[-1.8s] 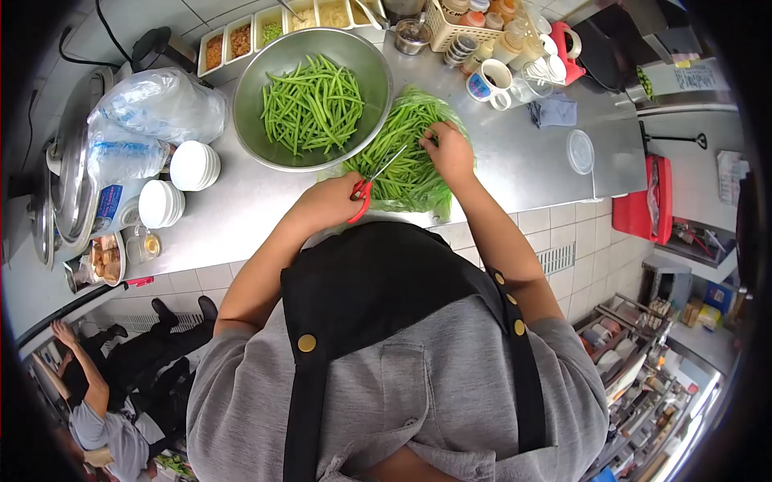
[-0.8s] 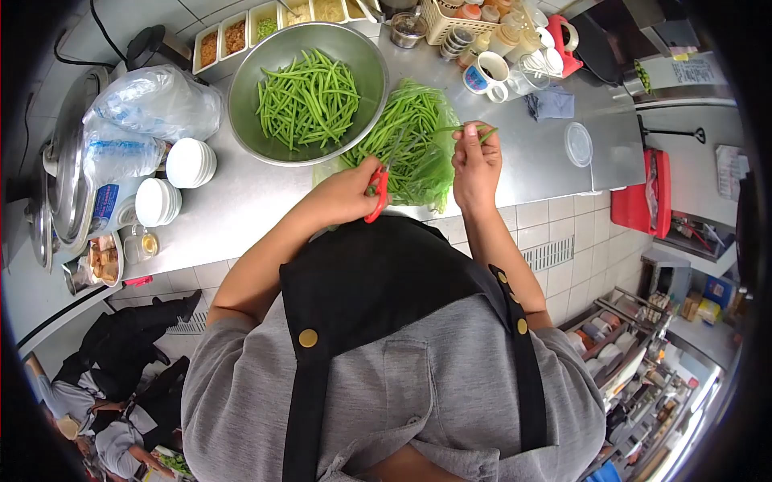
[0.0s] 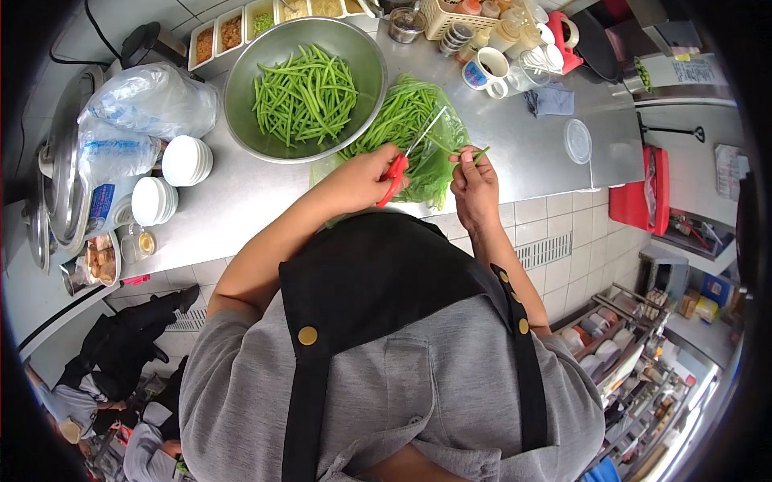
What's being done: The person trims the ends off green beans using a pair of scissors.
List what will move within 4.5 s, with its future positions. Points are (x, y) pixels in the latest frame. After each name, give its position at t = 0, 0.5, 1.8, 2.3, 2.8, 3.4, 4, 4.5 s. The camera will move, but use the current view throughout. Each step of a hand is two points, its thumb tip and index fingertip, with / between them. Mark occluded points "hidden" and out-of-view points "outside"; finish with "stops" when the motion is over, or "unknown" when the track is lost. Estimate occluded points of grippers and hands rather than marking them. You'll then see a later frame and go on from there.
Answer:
red-handled scissors: (404, 155) (358, 175) (385, 162) (377, 161) (400, 147) (348, 157) (369, 162) (378, 151)
handful of green beans: (463, 153) (416, 137) (432, 156) (452, 140) (446, 152) (415, 145) (428, 140) (435, 150)
left hand: (402, 184)/(396, 167) (351, 195)/(342, 190) (382, 188)/(372, 170) (380, 188)/(371, 168) (402, 177)/(389, 159) (352, 180)/(348, 170) (369, 193)/(358, 170) (378, 178)/(373, 165)
right hand: (465, 151)/(460, 150) (406, 139)/(406, 137) (420, 158)/(414, 153) (469, 134)/(455, 131) (455, 149)/(449, 144) (399, 158)/(403, 153) (408, 146)/(411, 135) (412, 157)/(415, 148)

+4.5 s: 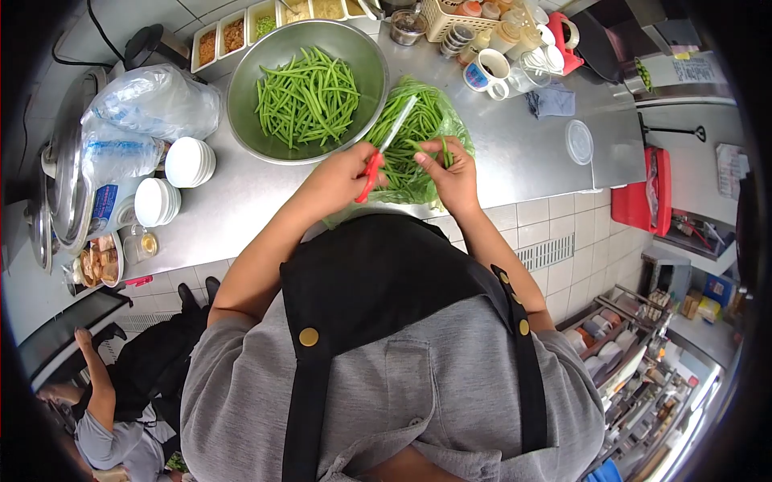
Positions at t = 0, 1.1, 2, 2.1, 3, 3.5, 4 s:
red-handled scissors: (380, 152) (358, 187) (370, 162) (384, 162) (397, 161) (394, 157) (369, 173)
handful of green beans: (437, 151) (423, 135) (439, 141) (436, 146) (465, 154) (452, 146) (328, 90)
left hand: (380, 179)/(376, 166) (351, 209)/(344, 197) (364, 193)/(358, 167) (378, 191)/(370, 166) (398, 198)/(385, 165) (395, 184)/(387, 172) (367, 196)/(357, 186)
right hand: (414, 158)/(417, 150) (412, 136)/(414, 133) (411, 146)/(417, 140) (406, 152)/(413, 146) (468, 128)/(456, 125) (461, 118)/(448, 114) (380, 134)/(379, 126)

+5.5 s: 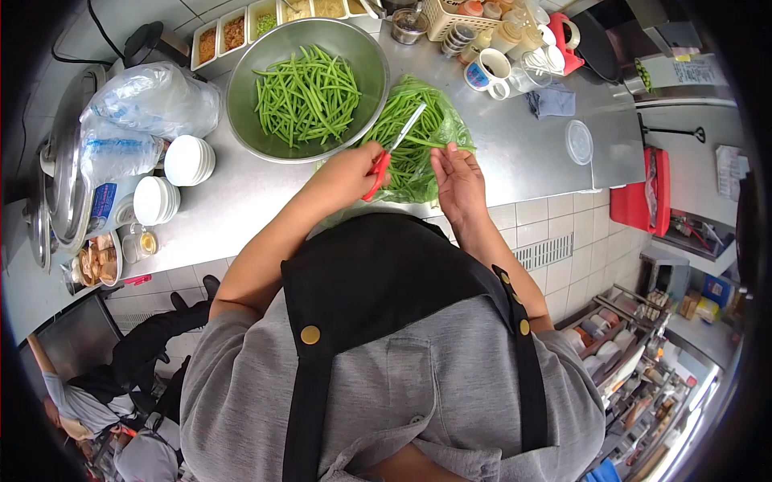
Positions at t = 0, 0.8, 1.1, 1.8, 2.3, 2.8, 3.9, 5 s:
red-handled scissors: (388, 152) (385, 171) (352, 183) (368, 172) (391, 161) (402, 161) (359, 140) (382, 159)
handful of green beans: (442, 146) (427, 149) (406, 146) (453, 141) (436, 157) (435, 176) (405, 153) (448, 140)
left hand: (387, 178)/(377, 163) (385, 192)/(375, 188) (349, 205)/(342, 202) (366, 199)/(355, 182) (390, 184)/(384, 176) (401, 194)/(387, 169) (363, 164)/(360, 155) (386, 186)/(370, 171)
right hand: (452, 145)/(452, 150) (426, 154)/(427, 150) (406, 147)/(401, 139) (432, 146)/(441, 142) (420, 166)/(430, 167) (447, 143)/(441, 145) (404, 161)/(400, 150) (445, 134)/(449, 129)

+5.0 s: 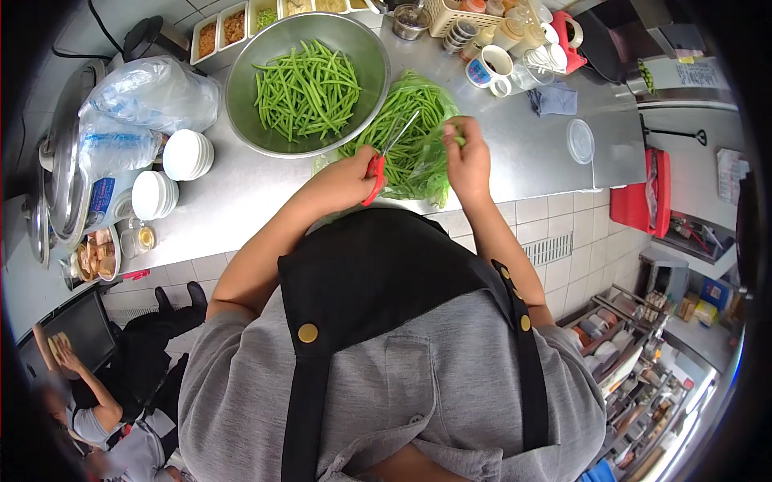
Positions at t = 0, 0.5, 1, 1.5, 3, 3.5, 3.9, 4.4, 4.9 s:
red-handled scissors: (381, 154) (403, 143) (361, 142) (350, 144) (382, 156) (404, 144) (370, 144) (366, 151) (391, 161)
handful of green beans: (449, 136) (458, 159) (449, 135) (420, 144) (461, 132) (431, 169) (445, 128) (433, 140) (439, 145)
left hand: (385, 182)/(369, 166) (406, 167)/(389, 151) (364, 165)/(360, 157) (355, 167)/(349, 159) (386, 184)/(372, 172) (401, 172)/(388, 155) (373, 171)/(368, 161) (367, 176)/(356, 162) (387, 186)/(383, 174)
right hand: (446, 130)/(449, 125) (459, 139)/(451, 144) (440, 118)/(436, 116) (416, 149)/(419, 144) (458, 119)/(454, 122) (437, 139)/(435, 141) (441, 116)/(433, 121) (412, 146)/(420, 137) (418, 146)/(424, 141)

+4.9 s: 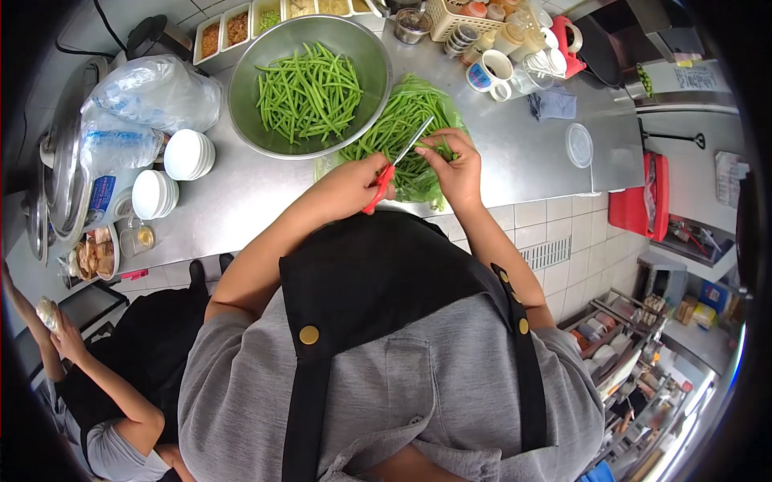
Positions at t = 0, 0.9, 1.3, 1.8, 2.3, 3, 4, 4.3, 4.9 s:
red-handled scissors: (392, 164) (388, 162) (385, 162) (356, 144) (365, 148) (386, 159) (399, 149) (387, 160) (359, 177)
handful of green beans: (440, 148) (463, 146) (459, 143) (400, 163) (434, 136) (438, 159) (442, 165) (438, 156) hidden
left hand: (388, 188)/(384, 176) (380, 186)/(371, 168) (377, 184)/(371, 170) (352, 167)/(347, 159) (367, 177)/(357, 153) (383, 180)/(376, 170) (408, 180)/(396, 165) (388, 185)/(385, 174) (352, 196)/(346, 191)
right hand: (419, 149)/(425, 144) (441, 140)/(446, 135) (439, 136)/(441, 133) (392, 172)/(395, 156) (424, 129)/(423, 123) (418, 159)/(420, 156) (448, 138)/(439, 135) (450, 130)/(441, 130) (374, 61)/(384, 47)

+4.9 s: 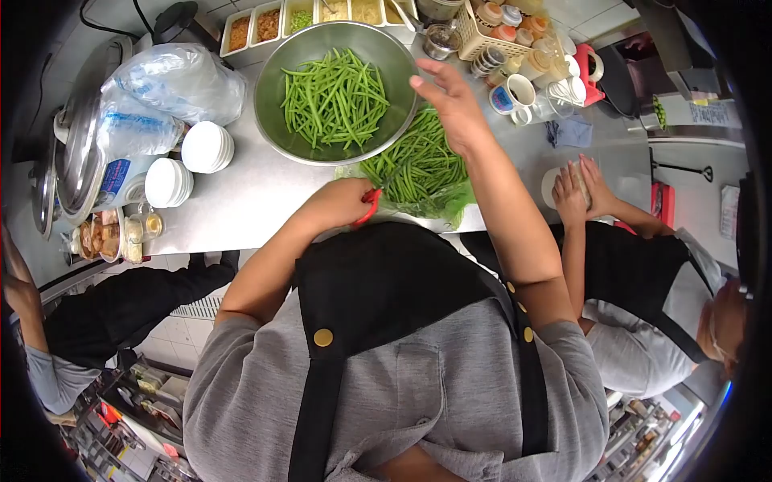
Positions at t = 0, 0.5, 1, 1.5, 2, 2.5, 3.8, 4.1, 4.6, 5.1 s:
red-handled scissors: (379, 189) (377, 172) (387, 170) (414, 169) (405, 181) (394, 157) (412, 162) (427, 170) (401, 189) (379, 173)
handful of green beans: hidden hidden (451, 143) (440, 167) (437, 174) (457, 158) (472, 165) (469, 165) (420, 88) hidden
left hand: (371, 208)/(365, 201) (374, 193)/(365, 185) (383, 192)/(377, 176) (411, 194)/(401, 179) (396, 207)/(388, 192) (395, 185)/(390, 171) (414, 187)/(407, 169) (417, 199)/(411, 175) (391, 207)/(384, 197) (374, 195)/(373, 186)
right hand: (409, 78)/(418, 64) (404, 187)/(414, 181) (452, 145)/(443, 142) (436, 174)/(424, 176) (436, 182)/(428, 176) (448, 168)/(442, 161) (488, 163)/(479, 164) (484, 161)/(473, 161) (450, 81)/(447, 82) (424, 161)/(421, 154)

